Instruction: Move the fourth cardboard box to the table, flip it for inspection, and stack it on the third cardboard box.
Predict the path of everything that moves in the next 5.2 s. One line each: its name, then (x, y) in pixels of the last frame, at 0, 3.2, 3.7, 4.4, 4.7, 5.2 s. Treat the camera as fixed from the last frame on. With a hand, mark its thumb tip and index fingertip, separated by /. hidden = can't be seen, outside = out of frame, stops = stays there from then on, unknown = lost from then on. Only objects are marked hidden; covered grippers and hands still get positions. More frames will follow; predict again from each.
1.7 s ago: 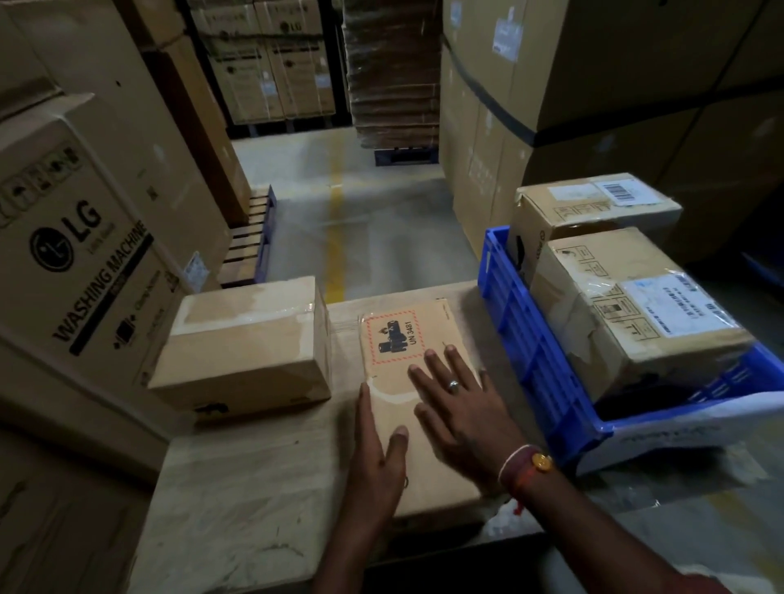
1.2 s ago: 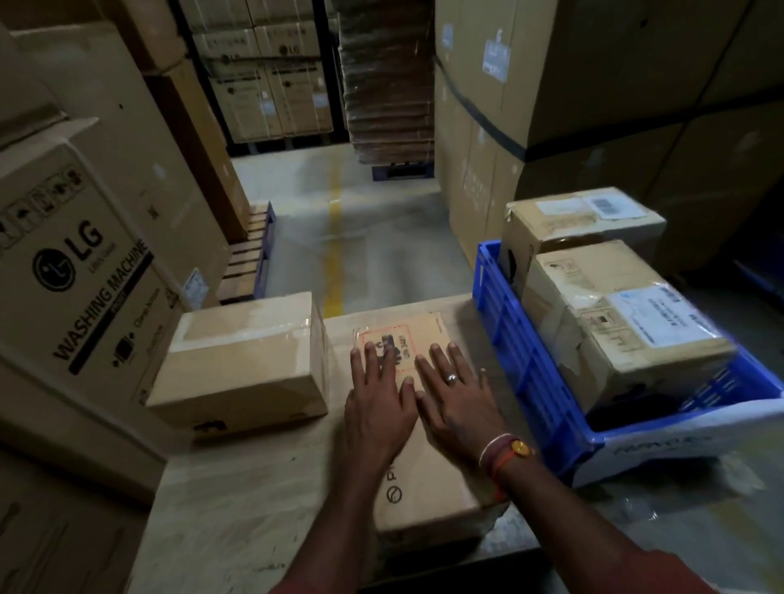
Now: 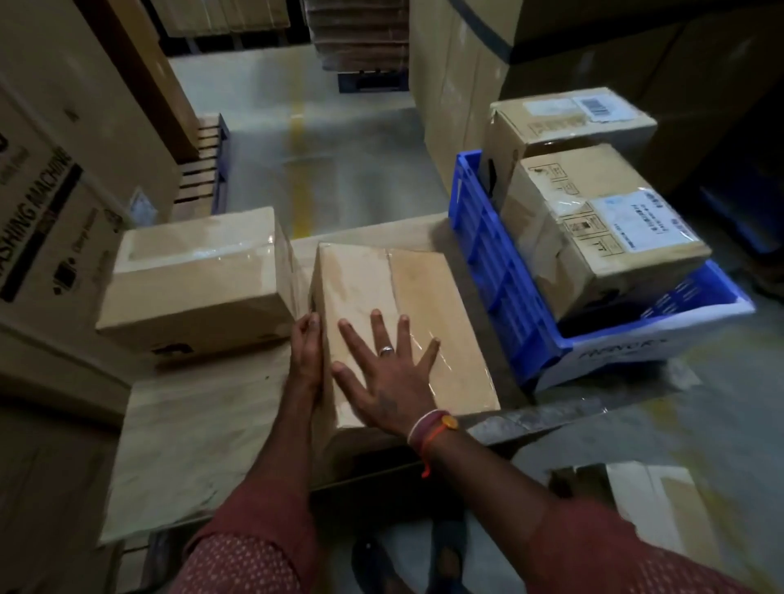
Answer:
taped PICO cardboard box: (398, 343) (380, 337) (383, 339) (359, 275) (377, 290) (380, 292)
left hand: (319, 312)/(321, 317) (302, 301)/(314, 291) (372, 301)/(334, 265) (331, 255)/(299, 246) (301, 320)/(314, 316) (340, 244)/(324, 213)
right hand: (337, 364)/(344, 317) (359, 338)/(357, 299) (385, 299)/(383, 269) (377, 266)/(446, 186) (440, 318)/(443, 286) (363, 274)/(376, 226)

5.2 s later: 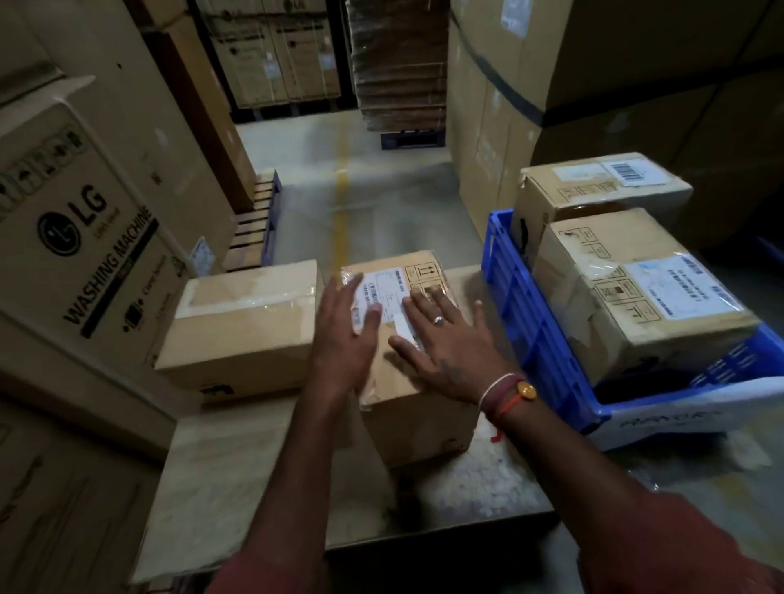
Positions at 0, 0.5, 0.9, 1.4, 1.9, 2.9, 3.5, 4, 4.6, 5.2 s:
taped PICO cardboard box: (410, 349) (410, 351) (408, 352) (410, 348) (398, 316) (416, 357) (419, 356) (419, 361) (410, 320) (416, 321)
left hand: (374, 303)/(362, 274) (381, 306)/(366, 272) (385, 299)/(364, 270) (393, 297)/(364, 257) (384, 314)/(349, 283) (396, 348)/(376, 317) (401, 320)/(383, 292) (402, 324)/(379, 319) (389, 395)/(357, 361) (411, 282)/(402, 245)
right hand: (395, 332)/(408, 286) (408, 294)/(408, 263) (401, 297)/(408, 263) (403, 303)/(415, 264) (409, 312)/(464, 245) (409, 344)/(408, 310) (418, 307)/(416, 279) (409, 303)/(418, 265) (425, 372)/(447, 324) (419, 280)/(423, 258)

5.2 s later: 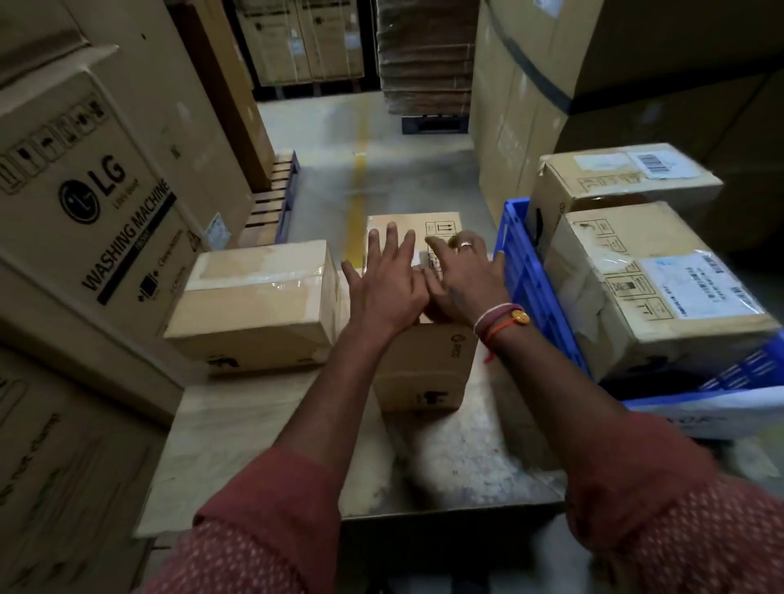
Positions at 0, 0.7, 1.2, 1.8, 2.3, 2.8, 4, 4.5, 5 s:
taped PICO cardboard box: (420, 306) (419, 306) (456, 302) (445, 228) (234, 224) (226, 255) hidden hidden (223, 255)
left hand: (416, 266)/(410, 228) (401, 256)/(395, 235) (380, 367)/(394, 382) (339, 264)/(309, 269) (157, 228)/(98, 249) (158, 262)/(101, 274) unknown
right hand: (425, 264)/(431, 242) (426, 249)/(421, 226) (475, 260)/(507, 226) (539, 214)/(559, 214) (334, 211)/(322, 221) (307, 226)/(296, 241) unknown

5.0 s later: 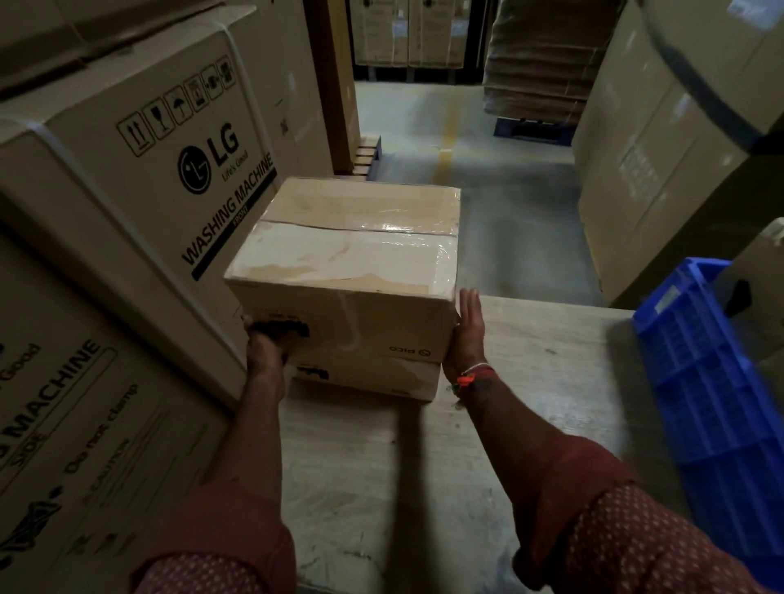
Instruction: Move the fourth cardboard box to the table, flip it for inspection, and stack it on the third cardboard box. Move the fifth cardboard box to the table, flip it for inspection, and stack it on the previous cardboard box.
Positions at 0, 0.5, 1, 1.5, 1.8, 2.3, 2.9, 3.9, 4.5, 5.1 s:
taped PICO cardboard box: (349, 267) (353, 266) (388, 262) stops
left hand: (247, 325)/(263, 326) (253, 322)/(275, 322) (294, 376)/(292, 374) (442, 392)/(439, 379) (531, 438)/(520, 415) outside outside outside outside outside
right hand: (468, 289)/(437, 287) (457, 291)/(420, 298) (493, 340)/(478, 334) (547, 401)/(538, 387) (582, 463)/(579, 442) outside outside outside outside unknown

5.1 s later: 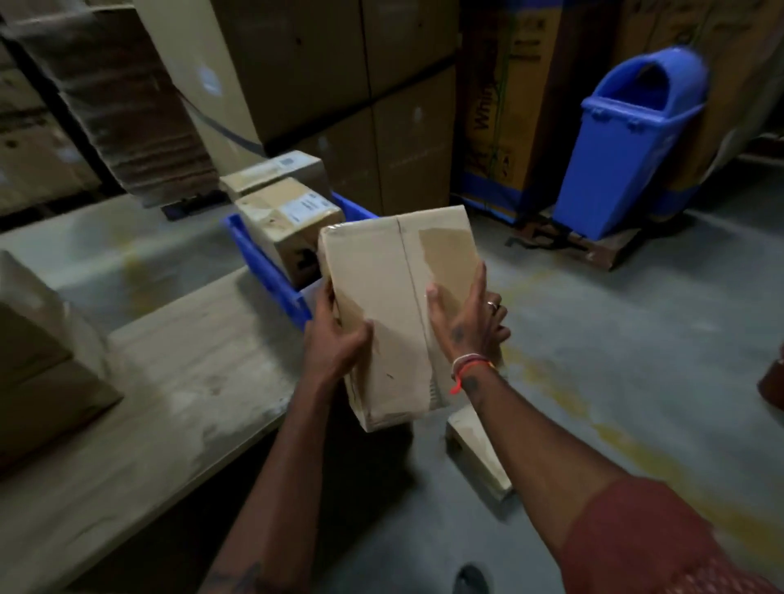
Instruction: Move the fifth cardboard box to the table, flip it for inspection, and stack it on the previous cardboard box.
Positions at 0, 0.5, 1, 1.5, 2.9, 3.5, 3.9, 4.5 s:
taped PICO cardboard box: (408, 316) (144, 360) (139, 356) (168, 355) (181, 360) (176, 354) (153, 332) (163, 346)
left hand: (371, 325)/(335, 277) (83, 371)/(27, 338) (101, 361)/(52, 354) (136, 356)/(97, 355) (161, 336)/(149, 328) (149, 364)/(117, 352) (123, 372)/(101, 374) outside/(35, 385)
right hand: (434, 286)/(487, 263) (182, 318)/(244, 268) (173, 334)/(206, 293) (189, 333)/(216, 300) (173, 333)/(174, 322) (201, 316)/(217, 296) (155, 284)/(165, 284) (127, 354)/(128, 336)

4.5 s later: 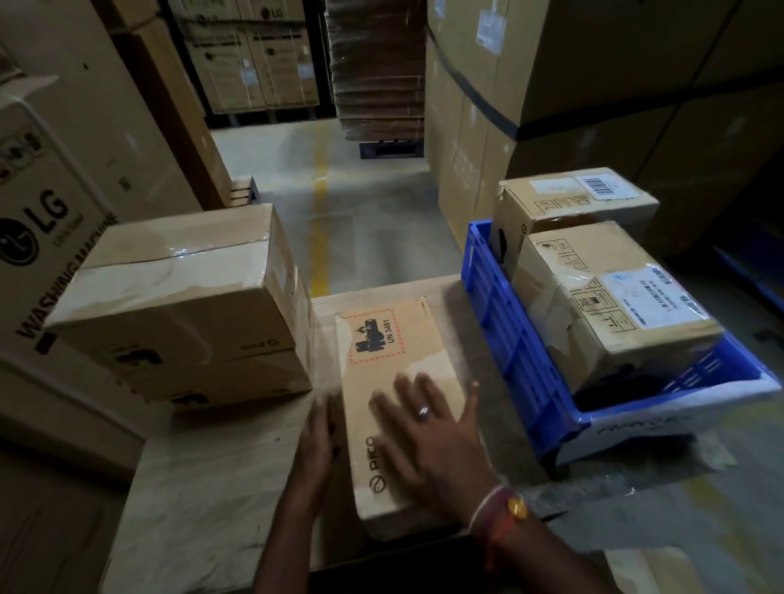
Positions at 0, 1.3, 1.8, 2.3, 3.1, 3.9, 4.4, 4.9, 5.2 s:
taped PICO cardboard box: (404, 414) (364, 407) (398, 432) (382, 422) (393, 423) (397, 422) (423, 392) (411, 405) (409, 407)
left hand: (244, 402)/(270, 389) (321, 350)/(307, 352) unknown
right hand: (380, 431)/(377, 390) (401, 427)/(406, 393) (332, 465)/(358, 406) (368, 454)/(370, 408) (386, 395)/(393, 361) (424, 380)/(436, 338) (418, 371)/(407, 336) (349, 452)/(362, 404) (393, 370)/(399, 331)

